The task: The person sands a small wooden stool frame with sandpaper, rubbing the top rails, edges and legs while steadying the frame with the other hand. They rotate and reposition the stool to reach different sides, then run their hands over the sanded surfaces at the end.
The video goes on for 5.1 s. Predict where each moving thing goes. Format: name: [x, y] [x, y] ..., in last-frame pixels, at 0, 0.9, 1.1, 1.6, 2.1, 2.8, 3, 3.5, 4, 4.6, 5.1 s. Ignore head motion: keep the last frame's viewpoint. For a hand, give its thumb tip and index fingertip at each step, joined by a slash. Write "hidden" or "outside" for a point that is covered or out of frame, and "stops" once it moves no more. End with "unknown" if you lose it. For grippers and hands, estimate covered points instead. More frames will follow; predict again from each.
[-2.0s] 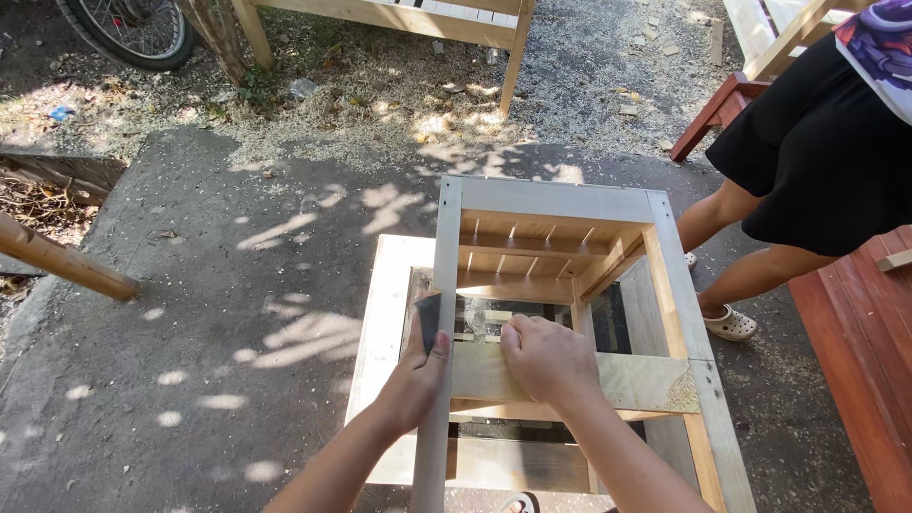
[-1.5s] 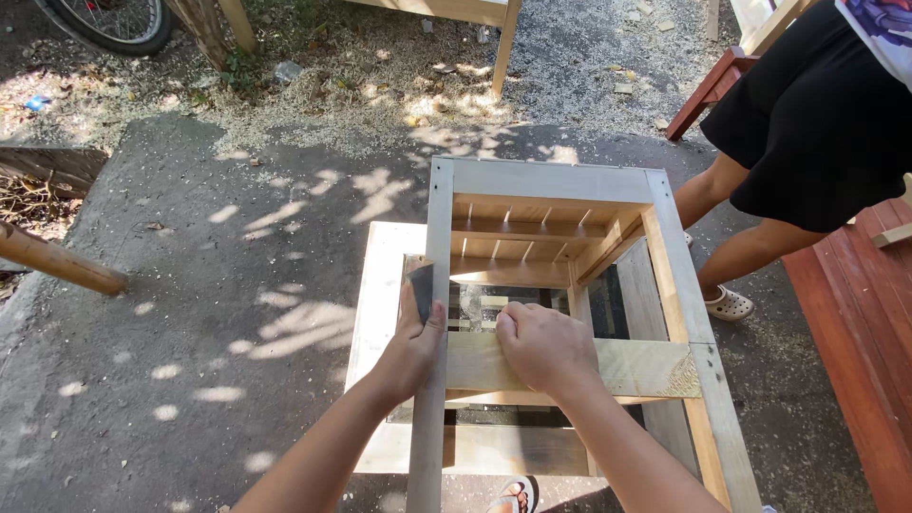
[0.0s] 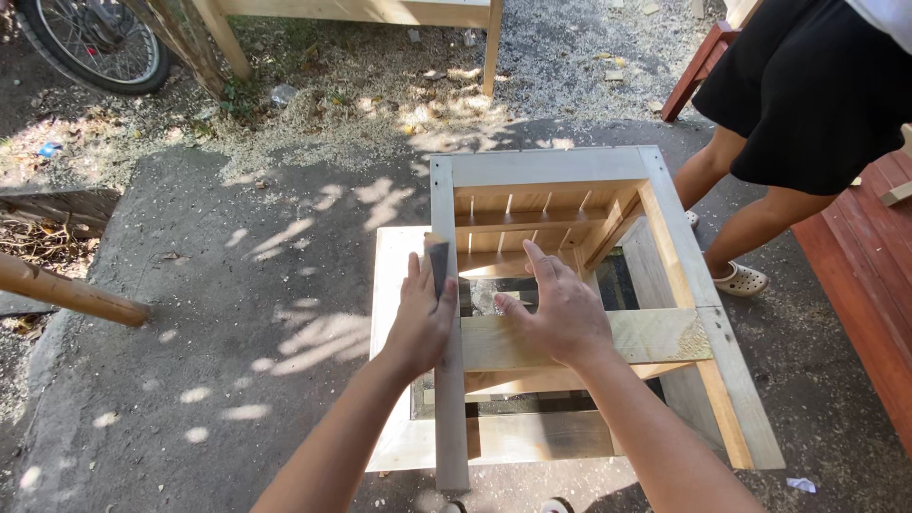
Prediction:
wooden stool frame: [559, 292] [555, 287] [554, 286] [559, 285] [563, 286] [557, 279] [564, 273] [584, 272] [602, 270] [606, 266] [616, 265]
sandpaper sheet with tan backing: [437, 262] [592, 310] [522, 317] [543, 316] [576, 317] [534, 298] [521, 296] [595, 304] [610, 308] [613, 294] [628, 297]
left hand: [454, 279]/[436, 246] [444, 294]/[421, 265] [438, 292]/[420, 264] [448, 291]/[434, 261] [444, 302]/[429, 268] [430, 318]/[414, 305] [423, 317]/[416, 326] [449, 315]/[440, 333] [467, 310]/[456, 332] [478, 309]/[466, 331] [479, 302]/[468, 322]
right hand: [497, 299]/[530, 245] [599, 345]/[547, 293] [530, 341]/[472, 300] [531, 344]/[523, 291] [578, 359]/[526, 306] [494, 347]/[462, 308] [486, 349]/[460, 302] [550, 342]/[523, 287] [605, 332]/[575, 277] [613, 303]/[602, 293] [627, 307]/[623, 302]

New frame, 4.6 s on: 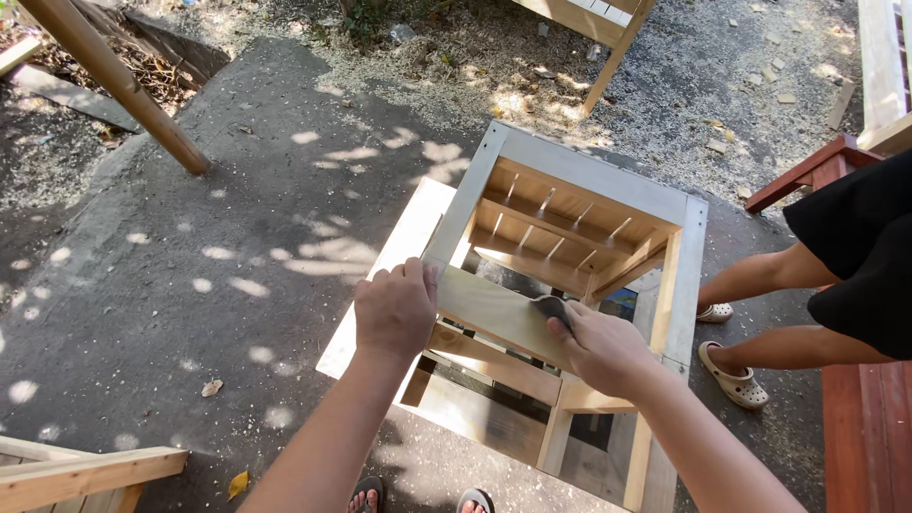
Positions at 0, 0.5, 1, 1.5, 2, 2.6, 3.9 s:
wooden stool frame: [556, 285] [565, 288] [570, 291] [576, 292] [584, 294] [592, 295] [610, 315]
sandpaper sheet with tan backing: [553, 312] [563, 320] [557, 322] [550, 319] [511, 307] [494, 298] [625, 350]
left hand: [433, 269]/[418, 284] [436, 264]/[424, 278] [443, 266]/[427, 282] [448, 263]/[434, 284] [451, 263]/[438, 279] [457, 264]/[445, 280] [502, 368]/[474, 264]
right hand: [546, 318]/[547, 310] [555, 326]/[560, 324] [551, 332]/[549, 303] [549, 327]/[550, 312] [503, 323]/[496, 280] [494, 309]/[495, 276] [617, 358]/[616, 338]

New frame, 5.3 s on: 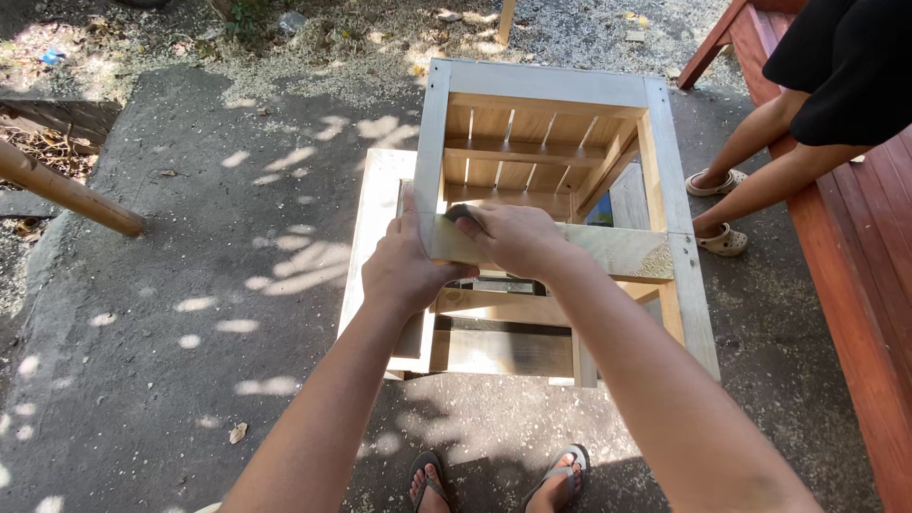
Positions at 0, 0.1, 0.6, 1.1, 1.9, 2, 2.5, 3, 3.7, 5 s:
sandpaper sheet with tan backing: [465, 217] [531, 221] [532, 220] [499, 227] [481, 225] [463, 222] [465, 221] [461, 225] [488, 231] [574, 222]
right hand: [464, 223]/[473, 228] [530, 228]/[524, 231] [533, 228]/[535, 238] [504, 238]/[504, 235] [482, 229]/[480, 223] [475, 233]/[479, 232] [471, 231]/[472, 223] [467, 238]/[454, 208] [478, 228]/[469, 219] [563, 233]/[575, 242]

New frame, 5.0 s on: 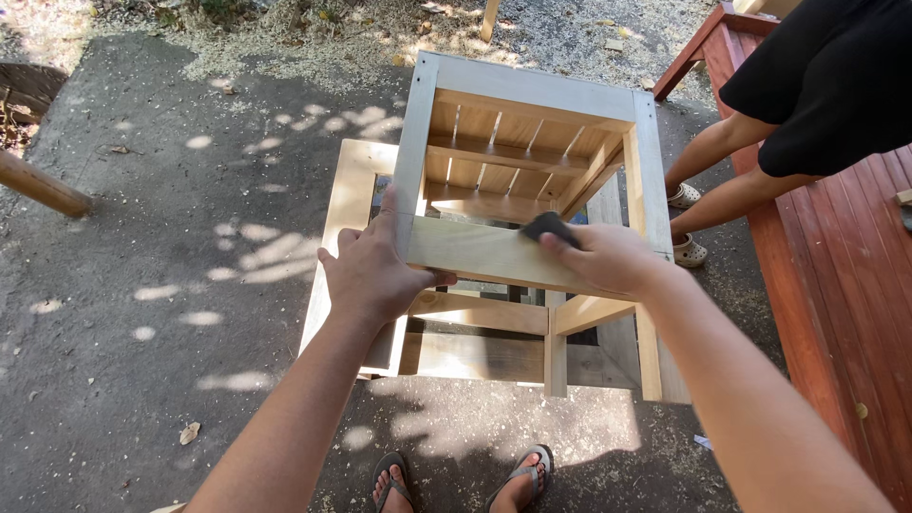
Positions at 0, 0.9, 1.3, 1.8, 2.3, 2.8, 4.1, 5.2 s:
wooden stool frame: [530, 217] [532, 217] [533, 215] [533, 215] [536, 215] [538, 213] [545, 223] [551, 226]
sandpaper sheet with tan backing: [549, 229] [518, 231] [464, 226] [483, 227] [449, 228] [544, 234] [504, 246] [514, 266]
left hand: [459, 287]/[389, 186] [459, 289]/[390, 188] [460, 288]/[389, 189] [460, 288]/[392, 185] [459, 285]/[390, 186] [462, 291]/[394, 188] [440, 264]/[404, 185] [404, 225]/[383, 203]
right hand: [538, 240]/[548, 249] [507, 239]/[487, 221] [459, 237]/[459, 232] [469, 237]/[464, 228] [448, 235]/[452, 229] [532, 240]/[508, 223] [433, 262]/[429, 211] [449, 275]/[437, 232]

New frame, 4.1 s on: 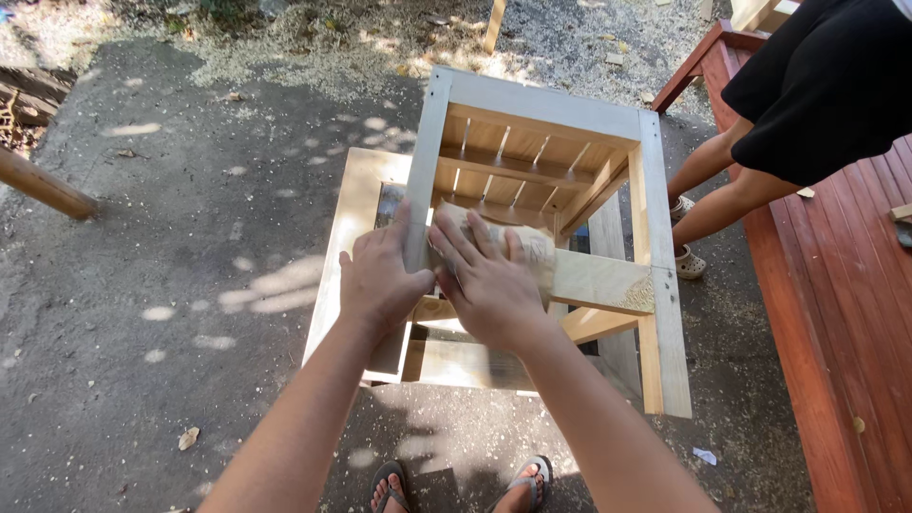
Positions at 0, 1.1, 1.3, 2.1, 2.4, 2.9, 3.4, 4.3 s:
sandpaper sheet with tan backing: [499, 256] [508, 277] [485, 267] [510, 285] [512, 287] [521, 285] [522, 260] [502, 245]
left hand: [436, 273]/[402, 196] [402, 234]/[382, 213] [402, 234]/[389, 222] [406, 230]/[396, 227] [406, 231]/[398, 230] [410, 233]/[392, 212] [425, 236]/[414, 207] [417, 241]/[402, 209]
right hand: [430, 272]/[426, 222] [445, 284]/[433, 242] [447, 291]/[436, 246] [462, 285]/[444, 236] [473, 294]/[454, 246] [476, 295]/[454, 248] [481, 294]/[463, 246] [460, 275]/[436, 236]

